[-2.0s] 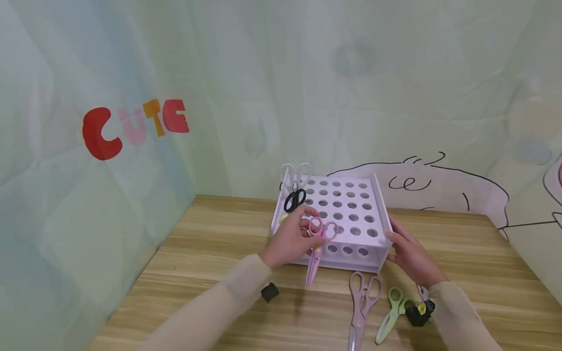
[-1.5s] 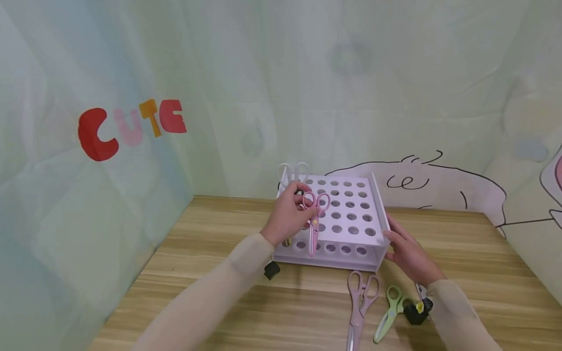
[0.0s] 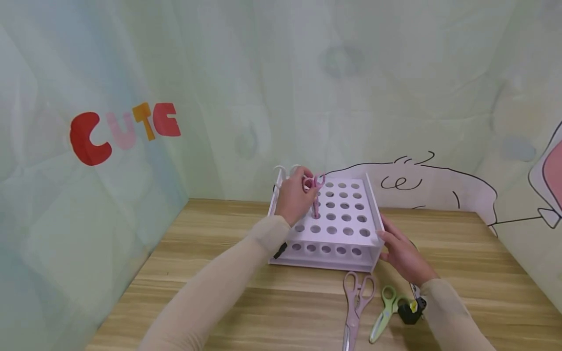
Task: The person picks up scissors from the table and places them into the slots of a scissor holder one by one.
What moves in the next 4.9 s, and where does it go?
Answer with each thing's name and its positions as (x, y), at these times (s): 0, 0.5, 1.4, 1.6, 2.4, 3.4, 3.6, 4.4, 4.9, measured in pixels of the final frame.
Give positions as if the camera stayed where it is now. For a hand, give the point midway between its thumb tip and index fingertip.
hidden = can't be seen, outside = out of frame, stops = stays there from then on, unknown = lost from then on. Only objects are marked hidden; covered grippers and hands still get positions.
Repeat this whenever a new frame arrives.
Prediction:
small pink craft scissors: (315, 194) (318, 197) (320, 204) (319, 204) (320, 206) (316, 211) stops
left hand: (305, 183) (310, 193) (307, 204) (306, 206) (308, 208) (291, 177) (279, 179) (266, 210) (270, 217)

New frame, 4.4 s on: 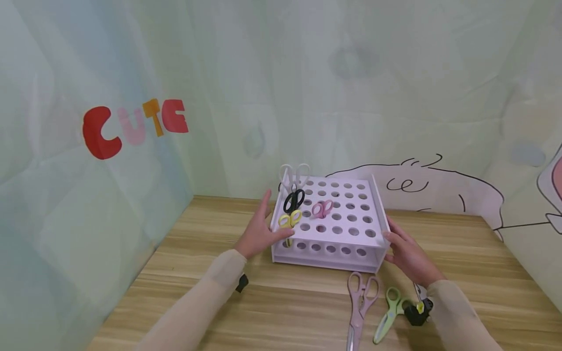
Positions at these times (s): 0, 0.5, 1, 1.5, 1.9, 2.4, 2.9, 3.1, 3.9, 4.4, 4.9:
large green and gray kitchen scissors: (420, 292) (420, 292) (420, 292) (420, 292) (420, 292) (412, 274) (411, 274) (410, 273) (418, 275) (419, 274) (422, 260)

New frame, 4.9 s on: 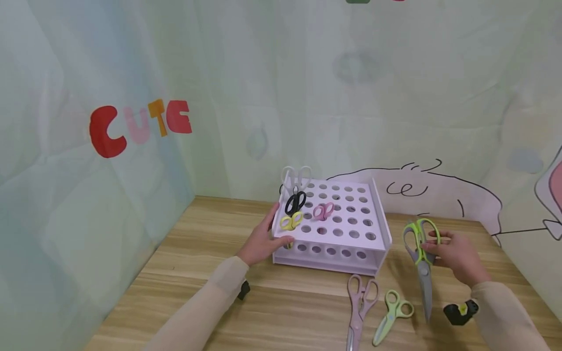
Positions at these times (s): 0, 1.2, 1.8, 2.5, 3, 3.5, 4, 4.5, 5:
large green and gray kitchen scissors: (422, 260) (405, 204) (395, 189) (379, 185) (367, 190) (361, 197) (359, 201) stops
right hand: (413, 239) (401, 188) (396, 176) (379, 174) (366, 181) (358, 190) stops

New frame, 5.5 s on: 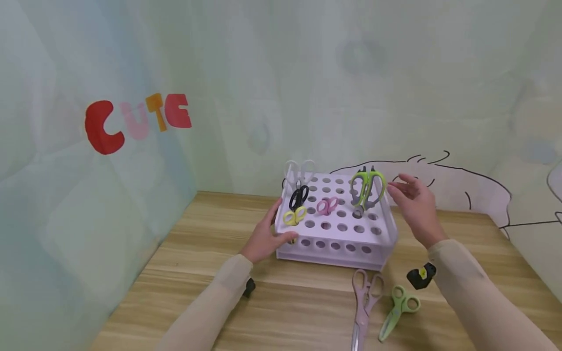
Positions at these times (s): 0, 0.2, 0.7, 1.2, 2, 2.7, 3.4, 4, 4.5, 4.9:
small light green craft scissors: (397, 310) (397, 310) (397, 310) (397, 310) (396, 309) (397, 309) (405, 308) (395, 285) (387, 275) (380, 262)
right hand: (382, 179) (393, 184) (403, 216) (394, 253) (387, 291) (384, 296) (384, 284) (379, 265) (371, 257) (364, 244)

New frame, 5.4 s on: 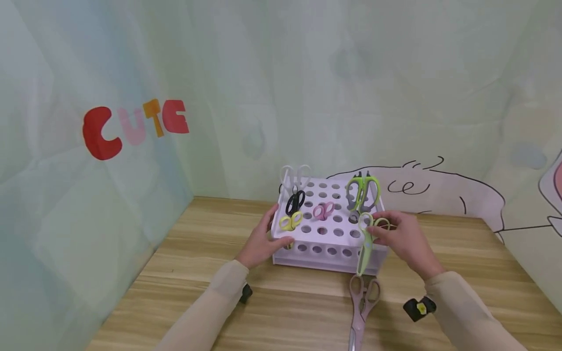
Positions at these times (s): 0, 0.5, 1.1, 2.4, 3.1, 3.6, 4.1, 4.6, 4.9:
small light green craft scissors: (369, 241) (369, 218) (370, 210) (360, 223) (355, 228) stops
right hand: (358, 223) (362, 203) (366, 196) (349, 214) (344, 222) (343, 222) (342, 221) (350, 214) (364, 208)

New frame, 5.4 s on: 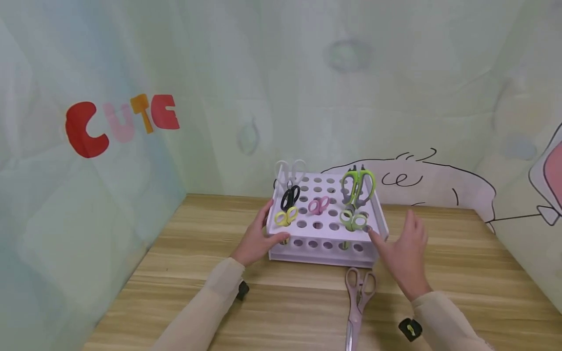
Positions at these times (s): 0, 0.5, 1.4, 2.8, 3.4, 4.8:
large pale pink scissors: (356, 310) (356, 310) (355, 310) (374, 315) (368, 302) (352, 256)
right hand: (377, 219) (364, 255) (353, 278) (355, 275) (350, 260) (343, 216)

